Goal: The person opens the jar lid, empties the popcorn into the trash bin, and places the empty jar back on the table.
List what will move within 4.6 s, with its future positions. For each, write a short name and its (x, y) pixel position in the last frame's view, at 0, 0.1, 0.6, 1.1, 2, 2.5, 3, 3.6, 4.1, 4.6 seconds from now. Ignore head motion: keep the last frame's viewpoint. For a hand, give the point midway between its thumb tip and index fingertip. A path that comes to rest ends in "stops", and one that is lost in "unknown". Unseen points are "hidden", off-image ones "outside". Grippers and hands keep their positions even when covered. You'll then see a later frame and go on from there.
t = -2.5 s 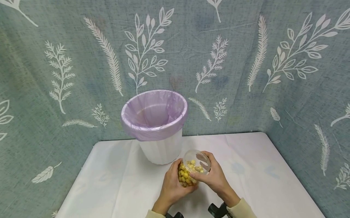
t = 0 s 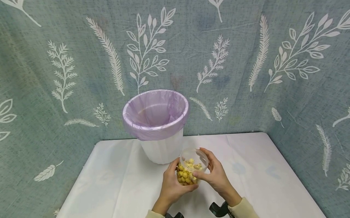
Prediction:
clear plastic jar: (190, 170) (190, 170) (191, 172) (189, 172) (190, 174) (189, 172) (191, 172) (193, 179) (189, 171) (190, 171)
clear round jar lid: (194, 160) (194, 161) (194, 163) (191, 164) (193, 167) (192, 164) (194, 165) (196, 167) (192, 163) (194, 162)
yellow popcorn: (188, 173) (188, 173) (189, 176) (187, 177) (188, 179) (187, 176) (189, 176) (192, 182) (187, 174) (188, 174)
left hand: (184, 169) (185, 170) (185, 173) (183, 173) (184, 177) (183, 172) (185, 173) (187, 177) (184, 171) (184, 171)
right hand: (190, 158) (190, 159) (188, 161) (189, 162) (188, 165) (190, 163) (188, 162) (192, 163) (188, 161) (188, 160)

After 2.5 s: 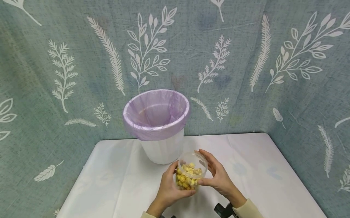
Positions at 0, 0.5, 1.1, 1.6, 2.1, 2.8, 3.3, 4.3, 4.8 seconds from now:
clear plastic jar: (190, 173) (192, 172) (194, 180) (190, 172) (191, 171) (193, 180) (193, 182) stops
clear round jar lid: (193, 164) (196, 165) (197, 169) (193, 164) (195, 163) (195, 166) (202, 162) (224, 163) (225, 168)
yellow popcorn: (188, 176) (190, 176) (193, 183) (188, 175) (189, 174) (191, 183) (192, 185) stops
right hand: (191, 163) (189, 162) (193, 164) (189, 161) (189, 161) (190, 164) (195, 159) (219, 159) (219, 164)

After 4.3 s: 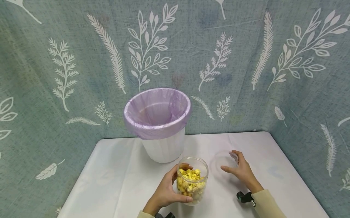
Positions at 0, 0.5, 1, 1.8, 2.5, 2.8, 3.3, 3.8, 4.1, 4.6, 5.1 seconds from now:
clear plastic jar: (192, 181) (192, 181) (191, 181) (189, 180) (182, 178) (177, 179) (168, 174) (139, 163) (123, 156) (106, 137) (108, 119)
clear round jar lid: (225, 162) (226, 167) (226, 167) (222, 171) stops
yellow popcorn: (191, 184) (191, 184) (190, 184) (189, 183) (182, 181) (177, 182) (167, 178) (139, 167) (124, 161) (107, 142) (108, 125)
left hand: (184, 178) (184, 178) (184, 178) (182, 177) (174, 176) (170, 177) (159, 173) (132, 163) (116, 157) (98, 138) (100, 121)
right hand: (220, 158) (220, 163) (221, 165) (217, 143) (194, 111) (188, 108) (182, 107) stops

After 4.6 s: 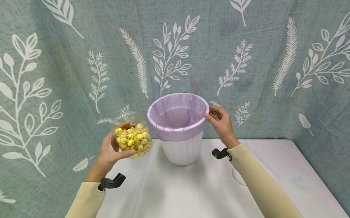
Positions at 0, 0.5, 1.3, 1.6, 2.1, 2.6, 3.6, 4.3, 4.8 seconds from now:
clear plastic jar: (133, 136) (135, 120) (149, 105) (153, 98) (162, 98) (164, 100) stops
yellow popcorn: (133, 140) (135, 125) (147, 108) (150, 101) (160, 102) (162, 104) stops
left hand: (126, 137) (128, 121) (143, 105) (145, 100) (152, 101) (154, 101) (153, 99) (154, 98) (155, 96)

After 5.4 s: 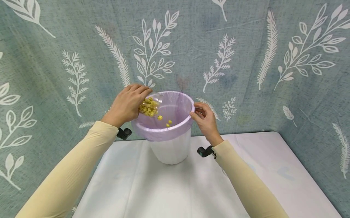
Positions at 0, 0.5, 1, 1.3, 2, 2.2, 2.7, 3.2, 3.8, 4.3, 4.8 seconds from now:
clear plastic jar: (148, 102) (150, 102) (150, 103) (151, 103) (154, 104) (154, 104) (154, 105) (155, 105) (155, 106) (156, 105) (157, 101)
yellow popcorn: (149, 107) (150, 108) (150, 108) (151, 108) (153, 108) (154, 109) (153, 110) (158, 114) hidden hidden hidden
left hand: (138, 97) (139, 98) (141, 97) (142, 97) (145, 98) (146, 98) stops

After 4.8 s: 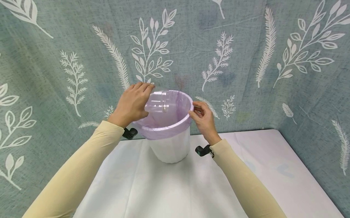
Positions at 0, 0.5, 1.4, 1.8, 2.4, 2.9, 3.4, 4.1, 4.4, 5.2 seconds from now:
clear plastic jar: (155, 101) (154, 97) (144, 97) (146, 100) (162, 125) (179, 165) (190, 188) (194, 193) stops
left hand: (144, 100) (142, 97) (140, 101) (141, 100) (156, 130) (172, 168) (183, 190) (187, 193) stops

